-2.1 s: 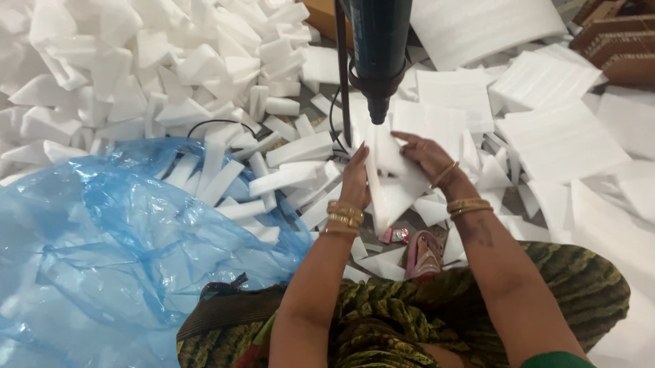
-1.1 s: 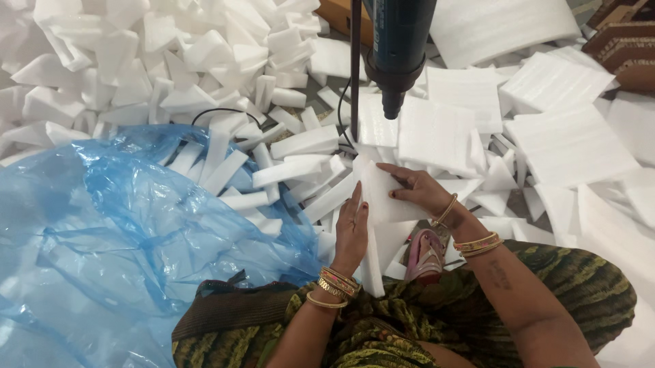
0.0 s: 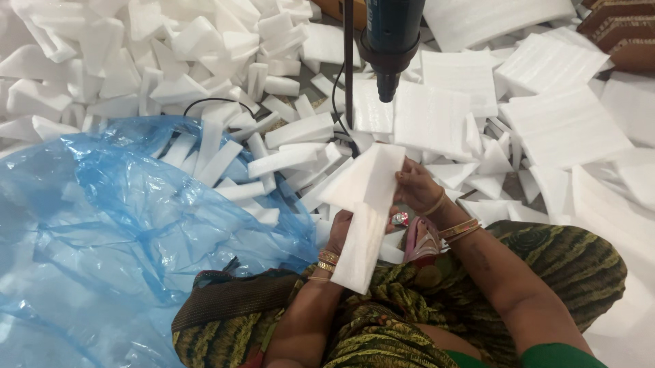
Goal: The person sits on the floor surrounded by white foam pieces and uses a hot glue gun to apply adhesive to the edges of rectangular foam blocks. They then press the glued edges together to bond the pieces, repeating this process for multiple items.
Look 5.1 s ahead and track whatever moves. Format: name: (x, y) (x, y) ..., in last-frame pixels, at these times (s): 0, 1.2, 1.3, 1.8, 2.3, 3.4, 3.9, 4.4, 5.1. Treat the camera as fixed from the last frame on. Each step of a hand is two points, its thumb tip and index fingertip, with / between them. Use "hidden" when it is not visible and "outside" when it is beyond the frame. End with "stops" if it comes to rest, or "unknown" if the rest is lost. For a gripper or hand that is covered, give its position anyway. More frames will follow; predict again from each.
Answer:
white foam strip: (366, 225) (378, 211) (378, 209) (373, 174) (352, 133) (386, 216) (369, 192) (355, 195) (385, 208)
white foam triangle: (350, 184) (384, 196) (384, 194) (381, 160) (359, 119) (391, 203) (376, 184) (363, 183) (391, 194)
left hand: (362, 204)/(379, 198) (371, 202)/(361, 174) (371, 202)/(361, 174) (366, 164)/(363, 138) (346, 111)/(342, 87) (381, 208)/(375, 178) (361, 190)/(349, 159) (338, 178)/(335, 158) (380, 204)/(369, 172)
right hand: (399, 173)/(382, 154) (384, 169)/(373, 165) (384, 168)/(373, 165) (388, 132)/(372, 130) (366, 96)/(362, 99) (394, 177)/(380, 161) (396, 173)/(378, 161) (389, 201)/(371, 180) (394, 170)/(387, 157)

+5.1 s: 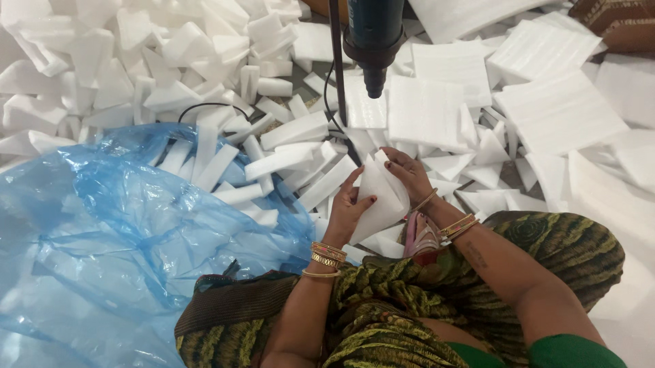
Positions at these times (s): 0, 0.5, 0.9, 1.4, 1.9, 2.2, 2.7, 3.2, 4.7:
white foam strip: (381, 202) (385, 202) (373, 165) (359, 131) (387, 198) (390, 204) (394, 204) (386, 198) (234, 3)
white foam triangle: (387, 188) (390, 187) (383, 149) (367, 119) (393, 186) (395, 192) (399, 194) (393, 186) outside
left hand: (376, 199)/(363, 167) (381, 201)/(370, 168) (369, 160)/(362, 130) (355, 120)/(348, 90) (385, 191)/(376, 161) (390, 200)/(380, 166) (397, 207)/(388, 169) (386, 197)/(380, 162) (208, 42)/(191, 28)
right hand: (389, 164)/(381, 151) (391, 160)/(375, 154) (385, 117)/(369, 118) (374, 88)/(362, 91) (389, 154)/(374, 141) (395, 158)/(377, 148) (407, 136)/(378, 135) (392, 160)/(381, 157) (395, 170)/(395, 171)

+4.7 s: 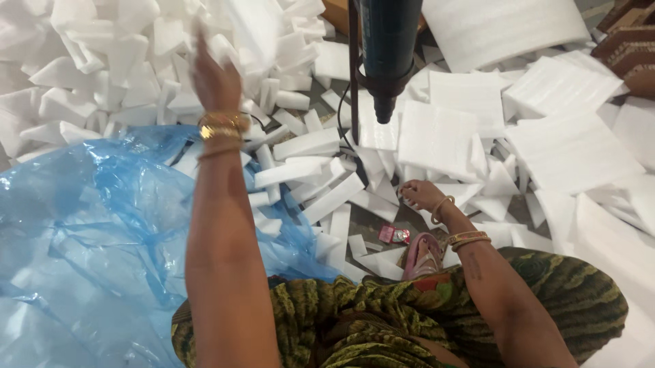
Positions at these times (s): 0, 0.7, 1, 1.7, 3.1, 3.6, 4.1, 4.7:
white foam strip: (339, 235) (339, 235) (339, 235) (339, 235) (339, 235) (351, 222) (354, 215) (353, 202)
white foam triangle: (457, 195) (457, 195) (457, 195) (432, 184) (356, 190) (352, 176) (375, 183) (358, 190)
left hand: (229, 60)/(214, 47) (318, 214)/(309, 208) (334, 235)/(321, 219) (339, 245)/(337, 232) (350, 196)/(345, 183) (366, 244)/(352, 242) (356, 210)/(357, 210) (357, 191)/(358, 185)
right hand: (401, 190)/(401, 190) (432, 188)/(435, 190) (457, 209)/(460, 207) (426, 224)/(432, 214) (416, 193)/(417, 173) (400, 198)/(402, 178) (403, 192)/(401, 177) (394, 182)/(387, 169)

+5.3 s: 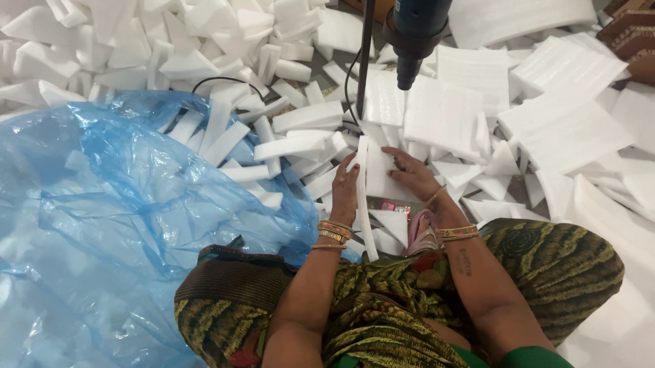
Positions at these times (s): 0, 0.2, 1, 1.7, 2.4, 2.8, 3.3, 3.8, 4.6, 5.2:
white foam strip: (363, 199) (367, 199) (389, 170) (386, 193) (362, 184) (323, 148) (337, 150) (343, 155) (354, 177) (365, 192)
white foam triangle: (385, 174) (386, 172) (400, 145) (400, 164) (376, 168) (353, 183) (367, 193) (367, 198) (378, 181) (380, 164)
left hand: (357, 167)/(358, 154) (360, 168)/(361, 154) (378, 141)/(382, 125) (370, 160)/(373, 144) (350, 167)/(347, 156) (329, 163)/(326, 154) (346, 166)/(338, 157) (348, 166)/(343, 160) (353, 167)/(349, 156) (365, 175)/(360, 154)
right hand: (389, 175)/(381, 149) (392, 173)/(384, 150) (404, 142)/(395, 122) (402, 161)/(393, 138) (384, 176)/(381, 152) (377, 186)/(377, 172) (394, 242)/(389, 238) (404, 203)/(400, 181) (395, 172)/(386, 164) (393, 168)/(388, 146)

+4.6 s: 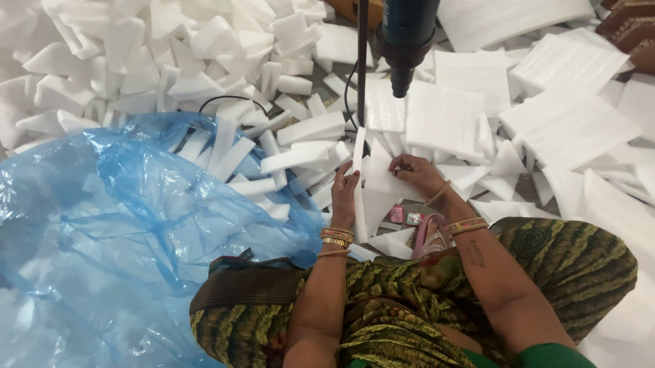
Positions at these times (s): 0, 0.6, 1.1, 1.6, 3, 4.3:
white foam strip: (358, 184) (368, 199) (368, 198) (372, 193) (379, 206) (377, 212)
white foam triangle: (383, 186) (384, 169) (387, 171) (391, 169) (397, 171) (373, 171)
left hand: (358, 174)/(353, 163) (369, 181)/(363, 160) (370, 181)/(364, 161) (373, 179)/(368, 161) (380, 190)/(367, 163) (376, 194)/(388, 180)
right hand: (399, 176)/(390, 169) (397, 173)/(390, 151) (398, 173)/(391, 152) (403, 172)/(392, 151) (403, 168)/(392, 146) (411, 155)/(393, 148)

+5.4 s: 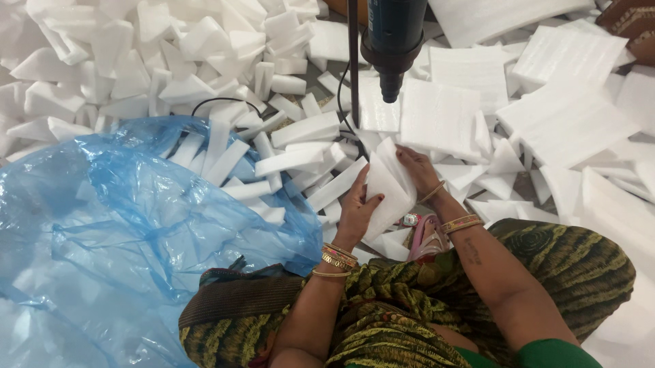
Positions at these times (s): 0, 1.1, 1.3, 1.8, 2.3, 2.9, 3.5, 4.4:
white foam strip: (385, 199) (383, 191) (380, 168) (368, 145) (384, 193) (390, 208) (396, 209) (355, 189)
white foam triangle: (393, 174) (393, 172) (390, 147) (375, 133) (391, 180) (397, 195) (403, 198) (364, 176)
left hand: (383, 196)/(368, 163) (379, 181)/(373, 151) (372, 157)/(367, 127) (368, 128)/(365, 100) (383, 185)/(377, 155) (389, 204)/(384, 172) (392, 206)/(391, 176) (342, 171)/(340, 152)
right hand: (401, 153)/(391, 148) (397, 144)/(382, 134) (393, 120)/(378, 112) (390, 101)/(381, 103) (395, 147)/(378, 142) (404, 160)/(383, 153) (419, 142)/(391, 140) (377, 202)/(363, 182)

